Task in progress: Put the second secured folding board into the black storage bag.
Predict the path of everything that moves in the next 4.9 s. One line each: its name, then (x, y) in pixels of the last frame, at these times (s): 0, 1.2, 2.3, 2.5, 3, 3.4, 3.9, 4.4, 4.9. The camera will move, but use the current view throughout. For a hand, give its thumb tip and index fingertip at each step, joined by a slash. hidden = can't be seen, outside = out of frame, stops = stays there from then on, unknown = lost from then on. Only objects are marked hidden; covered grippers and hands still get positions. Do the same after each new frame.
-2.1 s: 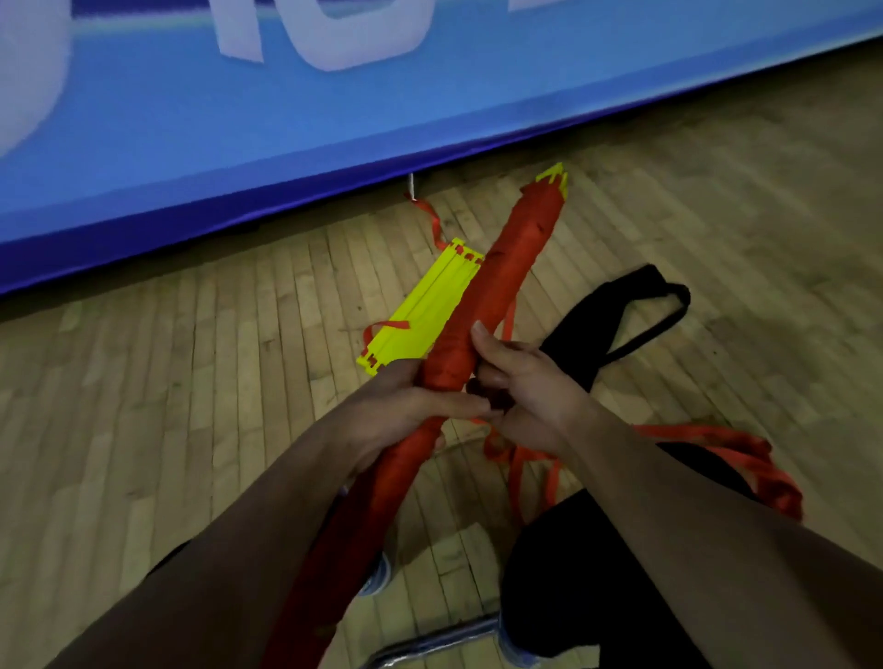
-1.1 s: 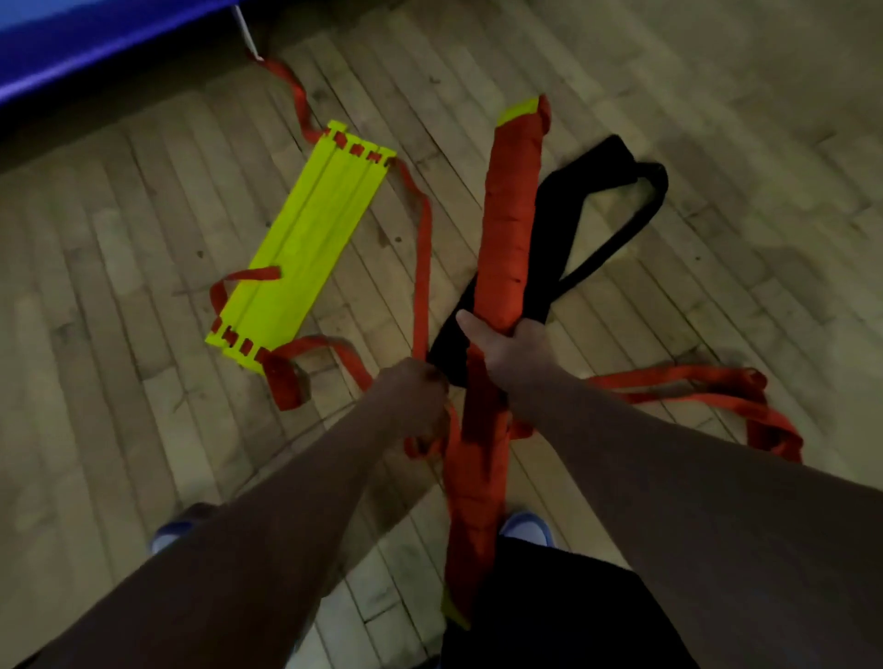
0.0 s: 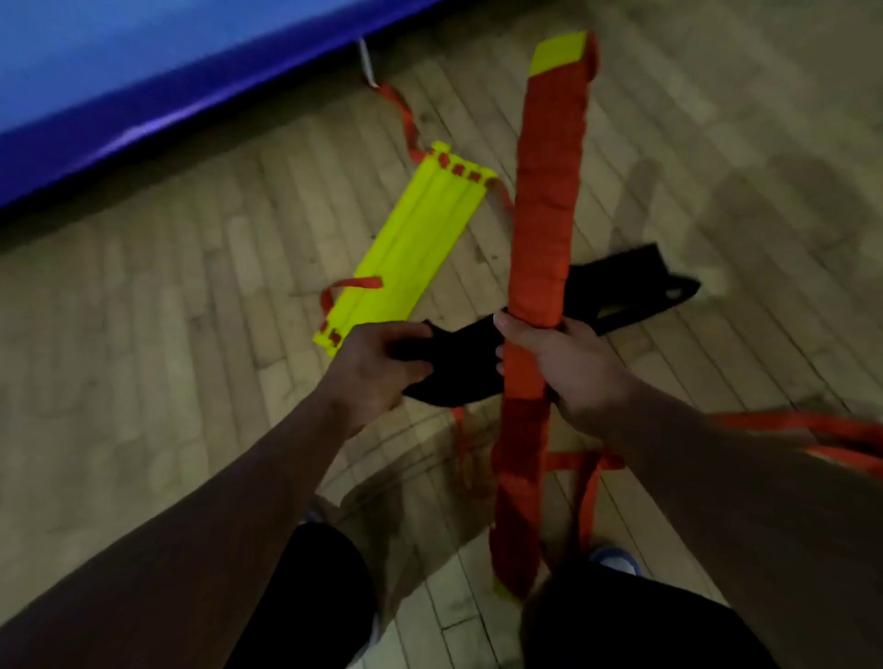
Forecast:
yellow folding board fully wrapped in red strap: (534, 324) (281, 503) (324, 461) (282, 449) (355, 355) (287, 331) (293, 324) (214, 328) (231, 315)
black storage bag: (573, 303) (229, 575) (257, 529) (308, 591) (355, 594) (308, 555) (278, 508) (259, 521) (277, 510)
left hand: (429, 371)/(434, 338) (213, 485)/(242, 488) (205, 471)/(224, 454) (271, 529)/(299, 496) (256, 540)/(291, 494) (240, 477)/(281, 454) (227, 448)/(261, 429) (203, 435)/(257, 444) (198, 468)/(215, 451)
right hand: (491, 320)/(499, 334) (196, 480)/(219, 478) (233, 428)/(263, 416) (202, 387)/(222, 407) (295, 265)/(325, 270) (217, 322)/(231, 320) (197, 296)/(249, 279) (121, 375)/(159, 342) (137, 357)/(151, 343)

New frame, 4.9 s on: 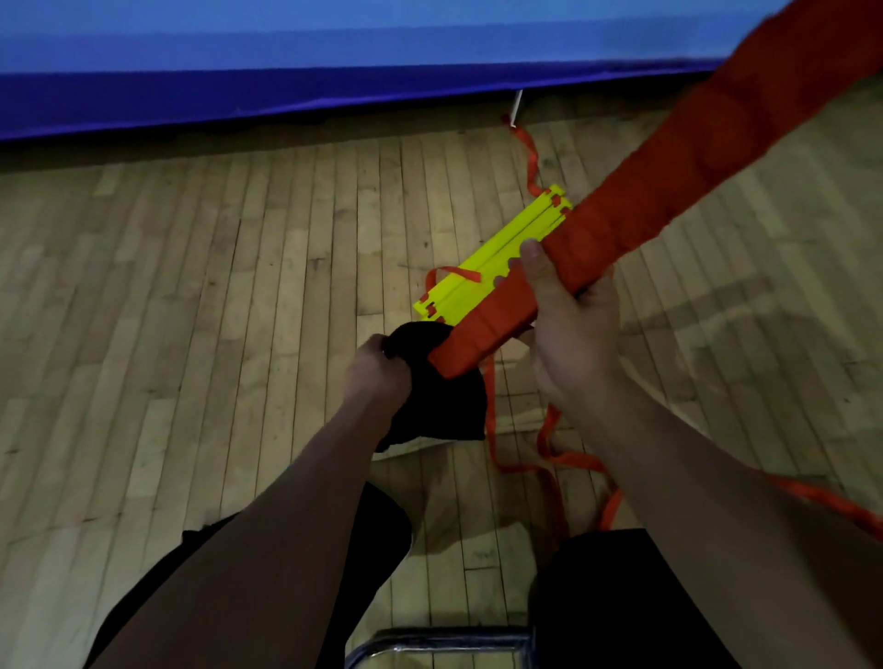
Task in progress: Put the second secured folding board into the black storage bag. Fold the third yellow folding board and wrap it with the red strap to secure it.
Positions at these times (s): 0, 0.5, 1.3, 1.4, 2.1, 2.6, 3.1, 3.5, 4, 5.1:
yellow folding board fully wrapped in red strap: (593, 234) (515, 245) (257, 229) (118, 257) hidden hidden hidden hidden hidden hidden
black storage bag: (435, 397) (468, 384) (331, 319) (234, 348) outside outside hidden hidden hidden hidden
yellow slatted folding board with long red strap: (497, 257) (497, 257) (497, 257) (497, 257) (497, 257) (497, 257) (497, 257) (497, 257) (490, 290) (483, 230)
left hand: (395, 348)/(400, 343) (454, 301)/(482, 299) (140, 156)/(174, 147) outside/(3, 154) outside (154, 457)/(160, 454) (460, 341)/(455, 324) (463, 373)/(459, 351) (483, 371)/(480, 370) (464, 280)/(453, 301)
right hand: (515, 243)/(533, 237) (454, 298)/(464, 288) (335, 219)/(330, 118) (141, 173)/(134, 134) outside (181, 406)/(191, 429) (484, 330)/(485, 325) (479, 342)/(496, 330) (528, 372)/(557, 369) (481, 298)/(482, 303)

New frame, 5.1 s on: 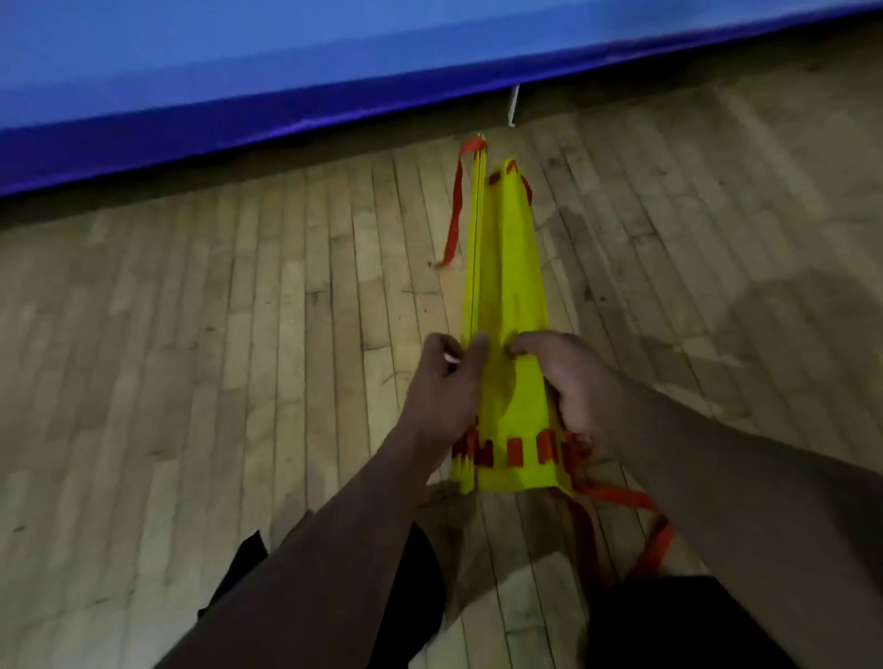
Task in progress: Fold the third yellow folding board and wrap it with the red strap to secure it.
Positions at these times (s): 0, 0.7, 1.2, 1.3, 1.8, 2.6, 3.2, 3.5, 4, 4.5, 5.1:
yellow slatted folding board with long red strap: (504, 317) (523, 402) (510, 395) (506, 408) (511, 440) (536, 400) (474, 403) (476, 396) (422, 396) (357, 470) hidden
left hand: (478, 334)/(468, 356) (521, 345)/(532, 394) (514, 365)/(518, 394) (510, 345)/(524, 403) (472, 355)/(495, 378) (569, 410)/(530, 276) (492, 359)/(508, 285) (499, 361)/(506, 302) (393, 278)/(387, 276) (429, 304)/(399, 286) outside/(80, 433)
right hand: (499, 348)/(500, 348) (505, 379)/(492, 375) (514, 342)/(512, 343) (510, 322)/(501, 353) (515, 303)/(476, 363) (535, 267)/(509, 302) (504, 308)/(484, 326) (508, 314)/(504, 323) (443, 386)/(438, 313) (402, 428)/(413, 308) outside/(308, 486)

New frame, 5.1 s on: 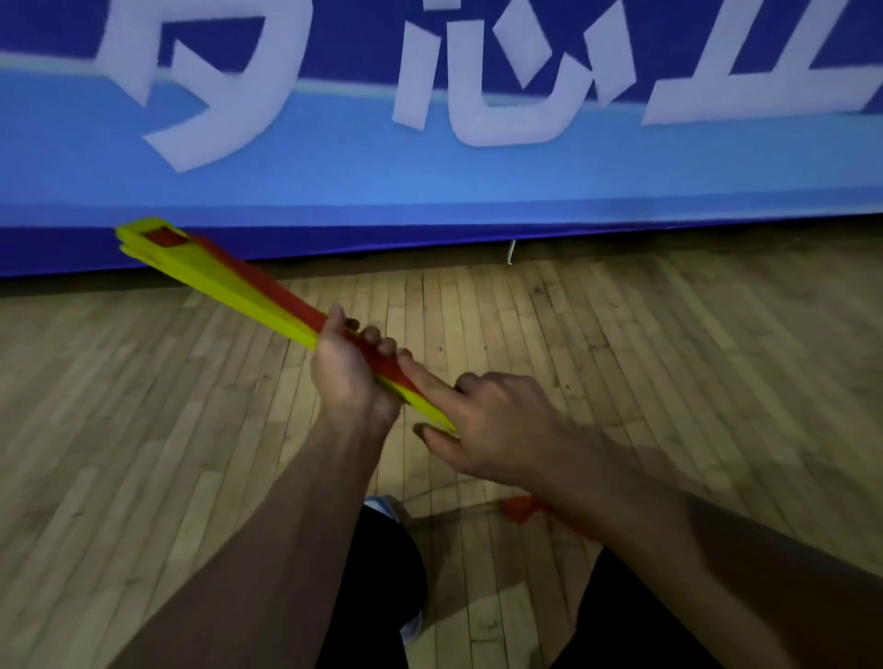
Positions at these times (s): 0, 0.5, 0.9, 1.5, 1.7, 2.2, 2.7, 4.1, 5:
yellow slatted folding board with long red strap: (379, 366) (264, 328) (176, 262) (364, 364) (330, 423) (385, 545) (394, 543) (340, 537) (383, 539)
left hand: (347, 306)/(363, 320) (327, 280)/(337, 304) (249, 204)/(250, 228) (381, 324)/(216, 293) (456, 464)/(480, 318) (471, 510)/(467, 469) (514, 496)/(470, 481) (508, 424)/(477, 396) (508, 447)/(495, 443)
right hand: (425, 424)/(414, 347) (423, 440)/(407, 333) (475, 418)/(498, 324) (484, 426)/(483, 380) (457, 455)/(453, 416) (478, 395)/(480, 451) (523, 416)/(542, 437) (493, 360)/(491, 437) (493, 377)/(492, 431)

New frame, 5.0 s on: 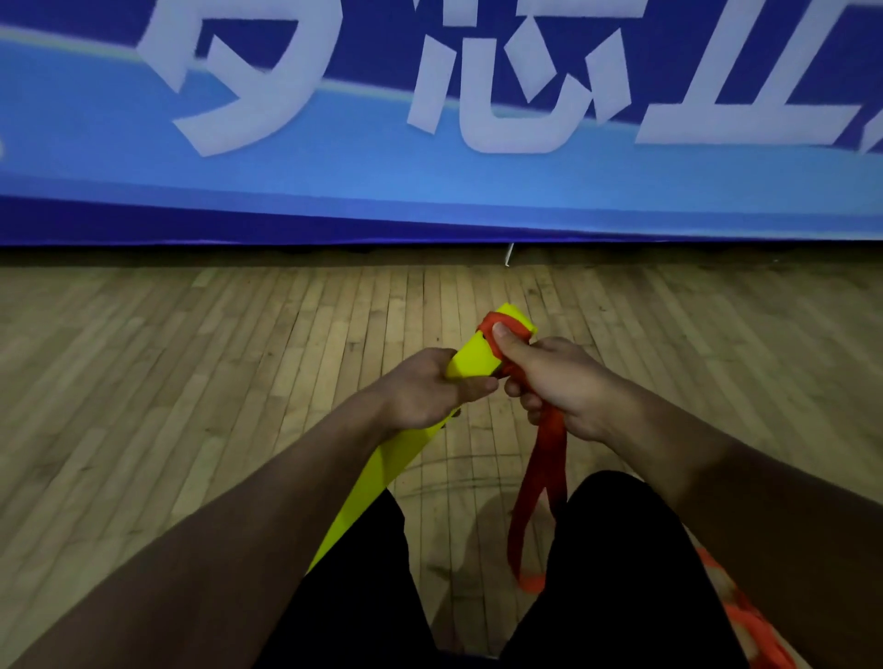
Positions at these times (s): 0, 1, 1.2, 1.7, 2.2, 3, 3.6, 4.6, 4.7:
yellow slatted folding board with long red strap: (393, 448) (397, 439) (401, 427) (410, 434) (444, 414) (423, 448) (402, 444) (427, 413) (412, 435)
left hand: (499, 379)/(488, 380) (493, 337)/(481, 350) (463, 320)/(501, 367) (471, 349)/(483, 376) (492, 397)/(477, 363) (513, 389)/(483, 354) (482, 346)/(465, 368) (481, 402)/(474, 323) (492, 368)/(472, 317)
right hand: (490, 323)/(486, 369) (481, 320)/(486, 350) (486, 312)/(484, 350) (482, 314)/(476, 360) (478, 321)/(478, 362) (485, 333)/(490, 356) (491, 314)/(485, 368) (462, 318)/(462, 351) (476, 339)/(478, 359)

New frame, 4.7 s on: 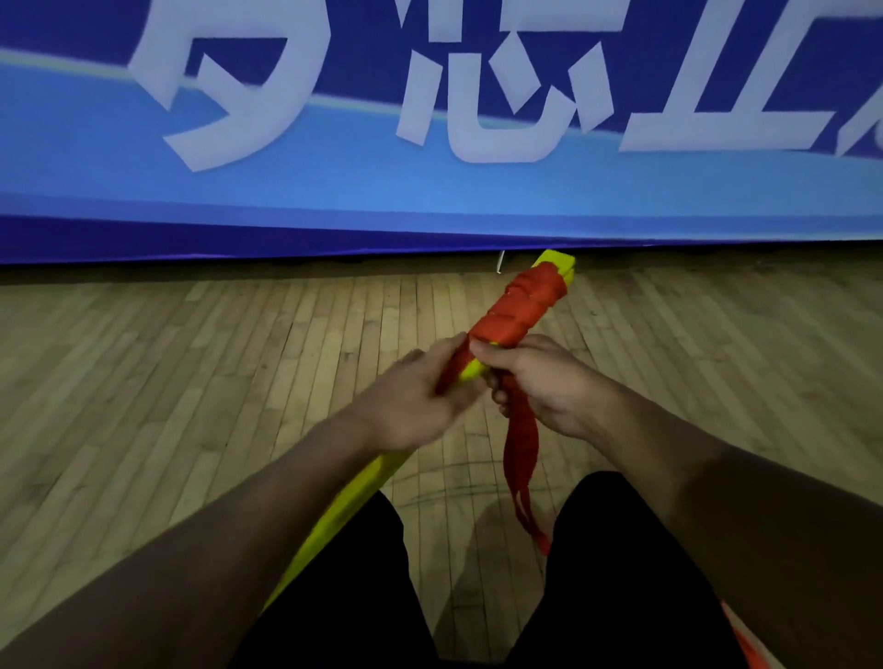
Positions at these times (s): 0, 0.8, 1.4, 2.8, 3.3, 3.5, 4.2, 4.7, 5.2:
yellow slatted folding board with long red strap: (407, 441) (417, 419) (411, 432) (424, 415) (441, 426) (442, 408) (465, 410) (465, 396) (465, 396)
left hand: (484, 373)/(463, 324) (464, 375)/(449, 375) (472, 389)/(481, 375) (480, 372)/(463, 361) (495, 403)/(462, 375) (477, 380)/(491, 405) (515, 391)/(515, 397) (506, 354)/(489, 359) (501, 384)/(479, 347)
right hand: (467, 345)/(470, 365) (471, 346)/(481, 371) (485, 329)/(483, 356) (477, 338)/(478, 358) (470, 344)/(473, 370) (482, 329)/(474, 367) (513, 325)/(504, 361) (498, 316)/(496, 343) (479, 333)/(482, 361)

